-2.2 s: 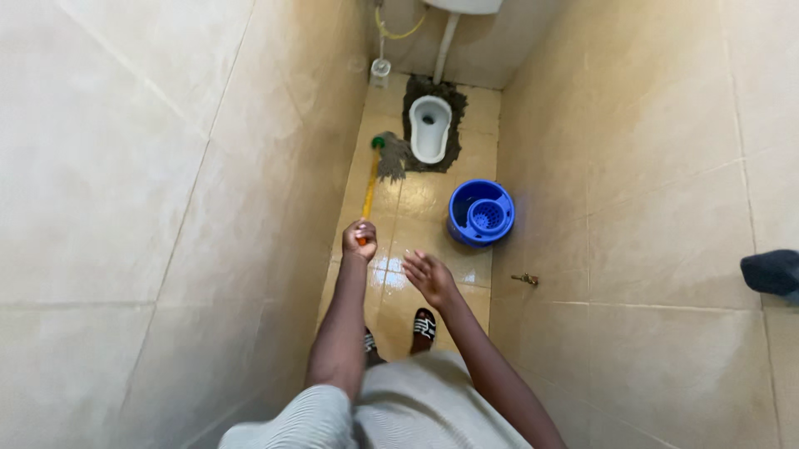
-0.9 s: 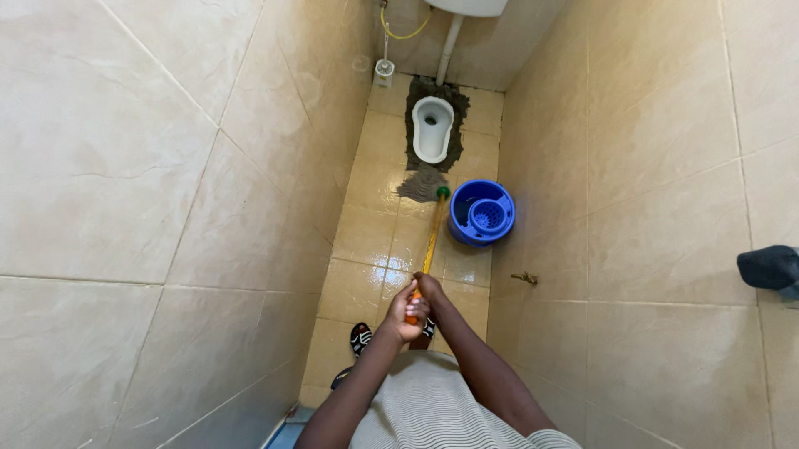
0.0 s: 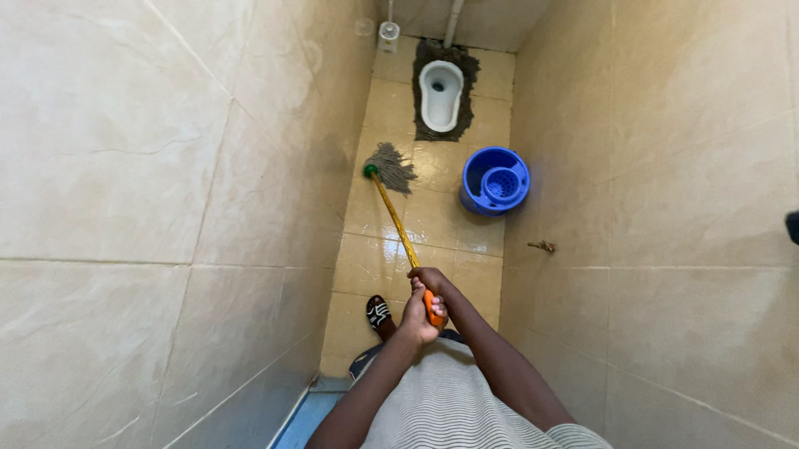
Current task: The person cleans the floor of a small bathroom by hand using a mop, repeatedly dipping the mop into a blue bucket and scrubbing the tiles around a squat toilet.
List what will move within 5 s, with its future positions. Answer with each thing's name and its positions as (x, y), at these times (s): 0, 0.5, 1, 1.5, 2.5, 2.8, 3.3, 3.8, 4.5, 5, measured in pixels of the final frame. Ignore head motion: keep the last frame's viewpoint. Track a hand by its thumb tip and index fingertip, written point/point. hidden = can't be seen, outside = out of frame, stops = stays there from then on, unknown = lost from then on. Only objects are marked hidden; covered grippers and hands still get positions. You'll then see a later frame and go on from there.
string mop with yellow handle: (395, 218) (429, 226) (382, 246) (439, 252) (411, 225) (404, 213) (410, 243) (444, 240) (393, 235) (397, 154)
left hand: (421, 285)/(429, 290) (430, 288)/(432, 291) (393, 304)/(401, 316) (474, 307)/(478, 318) (428, 271)/(426, 276) (421, 272)/(422, 277) (465, 294)/(457, 303) (460, 304)/(455, 309) (404, 300)/(403, 300) (413, 183)/(411, 183)
right hand: (404, 271)/(415, 275) (420, 270)/(426, 278) (382, 273)/(380, 281) (441, 266)/(441, 270) (411, 252)/(408, 251) (412, 263)/(406, 269) (439, 261)/(427, 262) (434, 266)/(437, 267) (396, 275)/(389, 283) (453, 276)/(440, 278)

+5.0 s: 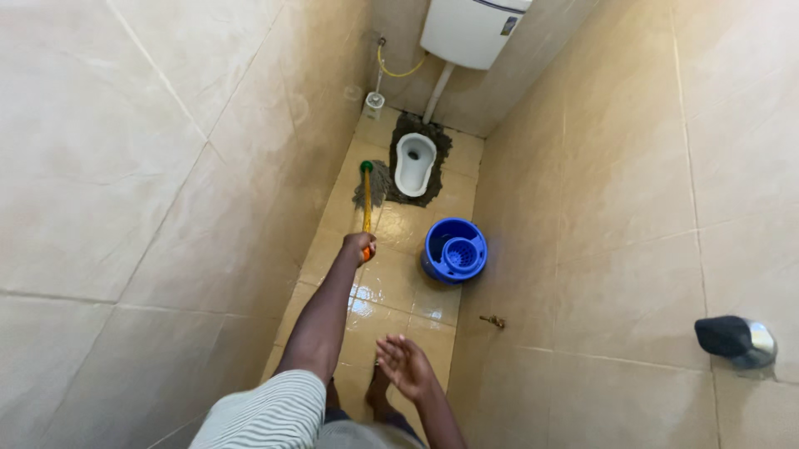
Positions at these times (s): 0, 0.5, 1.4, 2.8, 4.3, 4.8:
string mop with yellow handle: (367, 206) (358, 227) (382, 269) (369, 279) (386, 264) (341, 261)
left hand: (378, 236)/(376, 236) (364, 273)/(363, 280) (394, 337)/(391, 339) (384, 340)/(384, 344) (359, 302)/(359, 311) (350, 306)/(354, 315)
right hand: (403, 336)/(389, 337) (401, 366)/(389, 367) (380, 319)/(377, 333) (368, 320)/(375, 332) (350, 296)/(370, 292) (333, 301)/(346, 294)

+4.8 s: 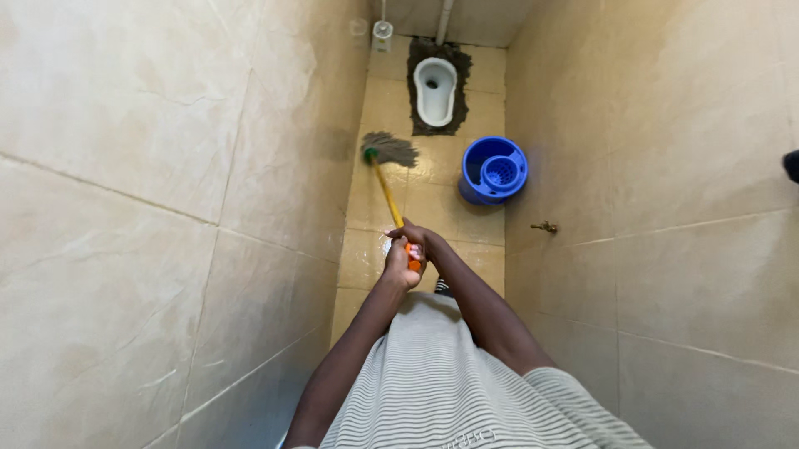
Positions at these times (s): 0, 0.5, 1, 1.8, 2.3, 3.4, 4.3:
string mop with yellow handle: (388, 195) (433, 205) (409, 203) (428, 226) (463, 225) (423, 207) (401, 236)
left hand: (406, 235)/(411, 242) (437, 253)/(437, 256) (395, 251)/(399, 257) (454, 284)/(460, 293) (475, 287)/(476, 297) (457, 261)/(453, 259) (420, 279)/(414, 283)
right hand: (389, 232)/(399, 227) (421, 247)/(428, 242) (390, 250)/(405, 236) (430, 258)/(434, 264) (457, 257)/(456, 263) (424, 235)/(432, 238) (394, 262)/(391, 279)

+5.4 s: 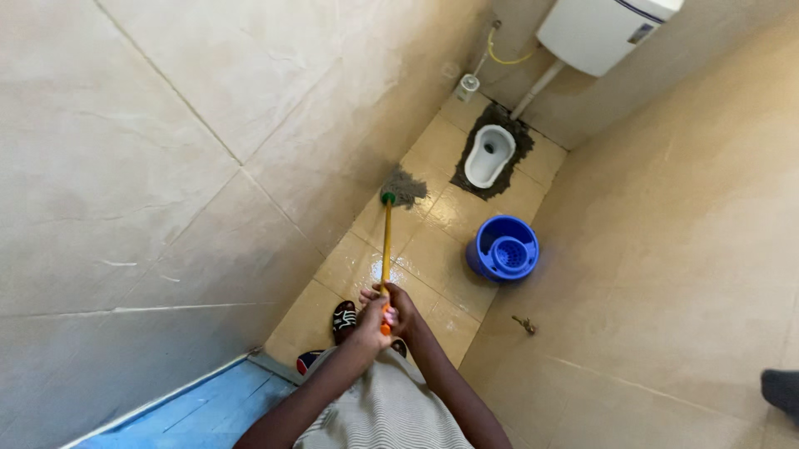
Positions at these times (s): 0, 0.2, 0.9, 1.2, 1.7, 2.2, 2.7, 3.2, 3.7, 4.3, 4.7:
string mop with yellow handle: (387, 243) (383, 250) (455, 292) (445, 327) (432, 261) (431, 235) (399, 238) (414, 260) (473, 322) (424, 306) (426, 263)
left hand: (386, 295)/(385, 303) (396, 303)/(396, 313) (461, 337)/(460, 345) (427, 321)/(427, 323) (424, 294)/(420, 295) (422, 272)/(418, 273) (393, 288)/(397, 294) (418, 327)/(418, 334) (475, 378)/(469, 378) (405, 313)/(400, 315) (429, 288)/(421, 288)
right hand: (382, 285)/(372, 290) (379, 279)/(367, 280) (449, 307)/(443, 315) (427, 322)/(415, 328) (418, 263)/(399, 272) (429, 307)/(417, 302) (409, 295)/(395, 298) (412, 287)/(396, 293) (471, 381)/(465, 354) (400, 299)/(393, 311) (414, 266)/(398, 270)

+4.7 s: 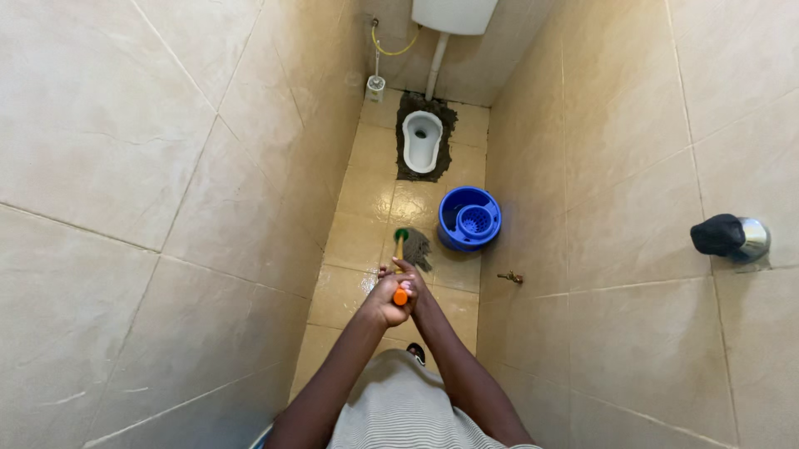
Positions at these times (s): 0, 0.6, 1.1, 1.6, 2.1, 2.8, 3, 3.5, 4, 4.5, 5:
string mop with yellow handle: (399, 253) (370, 251) (370, 255) (428, 255) (384, 239) (380, 239) (406, 244) (383, 245) (357, 239) (404, 241) (396, 240)
left hand: (411, 274)/(403, 278) (367, 302)/(359, 301) (423, 318)/(414, 319) (436, 321)/(429, 320) (375, 307)/(366, 299) (415, 309)/(409, 307) (415, 312)/(409, 311) (364, 295)/(357, 291) (375, 287)/(377, 295) (399, 288)/(398, 297) (378, 285)/(380, 297)
right hand: (391, 261)/(377, 271) (347, 291)/(354, 296) (380, 305)/(380, 312) (407, 298)/(415, 306) (352, 290)/(359, 291) (375, 289)/(385, 291) (388, 291)/(394, 296) (352, 281)/(357, 290) (358, 281)/(372, 294) (388, 277)/(391, 289) (373, 280)/(376, 291)

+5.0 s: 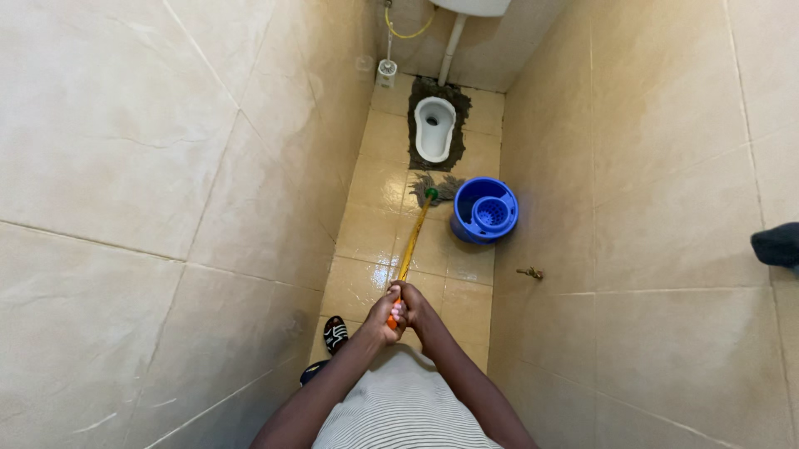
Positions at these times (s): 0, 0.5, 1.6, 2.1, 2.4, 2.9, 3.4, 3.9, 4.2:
string mop with yellow handle: (413, 239) (376, 241) (404, 243) (379, 245) (398, 245) (415, 252) (371, 234) (392, 238) (423, 241)
left hand: (396, 285)/(398, 298) (368, 286)/(379, 307) (382, 289)/(384, 307) (389, 286)/(400, 309) (415, 287)/(424, 313) (403, 291)/(408, 314) (357, 278)/(367, 299) (397, 284)/(412, 307) (408, 283)/(412, 307)
right hand: (390, 280)/(394, 292) (370, 285)/(381, 303) (368, 293)/(373, 303) (377, 297)/(395, 305) (397, 292)/(405, 301) (389, 295)/(396, 307) (350, 285)/(360, 295) (395, 285)/(397, 301) (403, 286)/(402, 301)

